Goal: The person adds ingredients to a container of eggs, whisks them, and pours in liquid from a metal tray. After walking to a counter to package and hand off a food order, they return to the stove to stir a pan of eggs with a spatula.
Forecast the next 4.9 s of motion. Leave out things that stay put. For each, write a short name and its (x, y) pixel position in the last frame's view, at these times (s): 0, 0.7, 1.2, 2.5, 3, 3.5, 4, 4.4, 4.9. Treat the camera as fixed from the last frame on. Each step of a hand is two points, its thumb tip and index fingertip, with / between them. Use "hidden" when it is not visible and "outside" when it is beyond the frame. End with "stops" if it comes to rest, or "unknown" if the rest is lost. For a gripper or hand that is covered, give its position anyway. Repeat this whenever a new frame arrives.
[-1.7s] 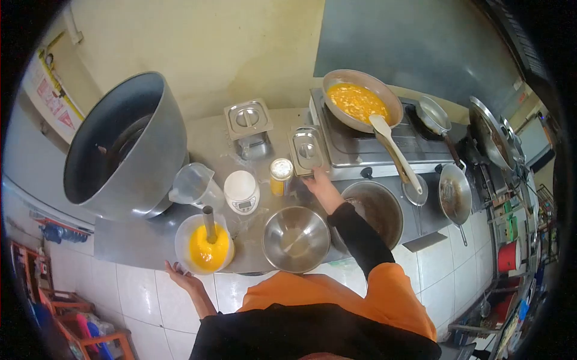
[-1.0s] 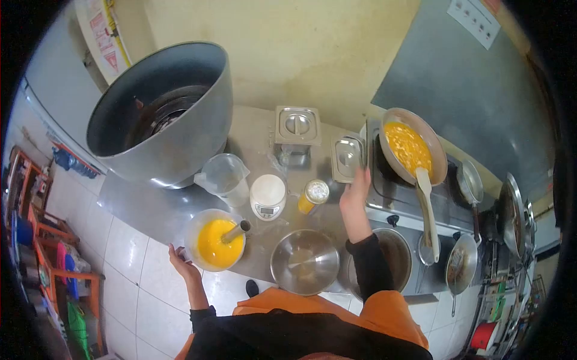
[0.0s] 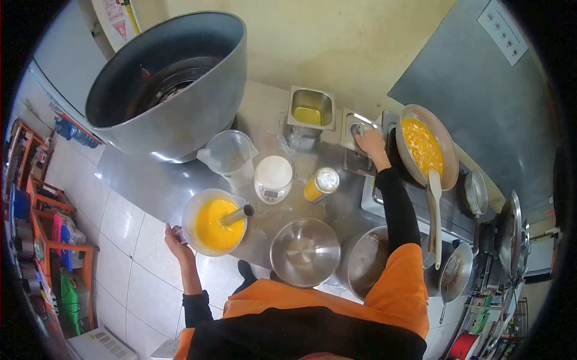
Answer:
deep square steel tray: (310, 112) (308, 111) (307, 109) (254, 117) (249, 122) (251, 123) (249, 124) (258, 123) (267, 122)
left hand: (165, 225)/(178, 232) (168, 226)/(182, 232) (184, 189)/(180, 174) (233, 184)/(241, 181) (234, 189)/(247, 178) stops
right hand: (356, 136)/(365, 139) (318, 125)/(321, 119) (320, 122)/(323, 118) (305, 121)/(314, 101) (295, 127)/(304, 105) (289, 129)/(298, 110) (285, 129)/(293, 113) (292, 129)/(300, 112) (299, 128)/(306, 111)

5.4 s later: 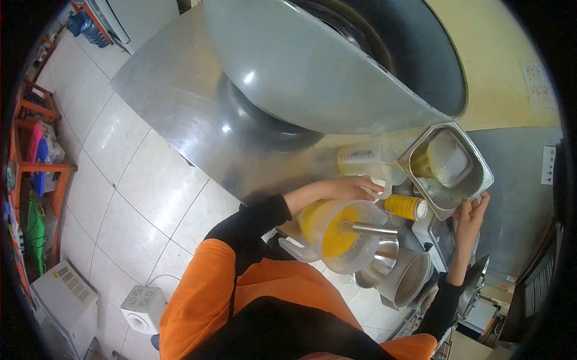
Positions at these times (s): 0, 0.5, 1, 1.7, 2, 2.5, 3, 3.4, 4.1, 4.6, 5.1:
deep square steel tray: (445, 168) (446, 169) (442, 173) (454, 129) (437, 129) (426, 132) stops
clear plastic measuring jug: (369, 159) (369, 159) (376, 163) stops
white spatula: (466, 253) (466, 253) (466, 253) (466, 253) (466, 253) (466, 253) (466, 253) (463, 251) (472, 211) (470, 240) (473, 208)
left hand: (369, 197)/(384, 192) (369, 197)/(383, 192) (369, 198)/(381, 194) (369, 197)/(375, 192) (361, 185)/(362, 177) (352, 190)/(352, 171) (415, 294)/(415, 270) (453, 283)/(454, 276) (461, 267)/(455, 268) stops
right hand: (467, 197)/(477, 189) (467, 196)/(477, 189) (464, 203)/(466, 199) (453, 150)/(450, 148) (430, 139)/(433, 142) (419, 136)/(422, 141) (482, 226)/(490, 216) (456, 273)/(460, 268) (472, 223)/(470, 222) (479, 249)/(478, 246) (475, 219)/(474, 217)

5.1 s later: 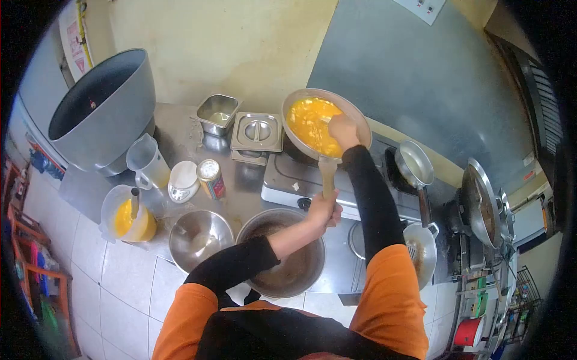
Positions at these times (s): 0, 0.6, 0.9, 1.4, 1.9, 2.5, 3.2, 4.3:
white spatula: (326, 120) (339, 144) (314, 119) (371, 143) (354, 124) (365, 149) (355, 140) (356, 146)
right hand: (335, 125)/(335, 125) (350, 145)/(352, 151) (323, 127)/(324, 132) (388, 133)/(388, 131) (361, 126)/(363, 126) (381, 138)/(381, 139) (360, 133)/(362, 130) (371, 143)/(373, 143)

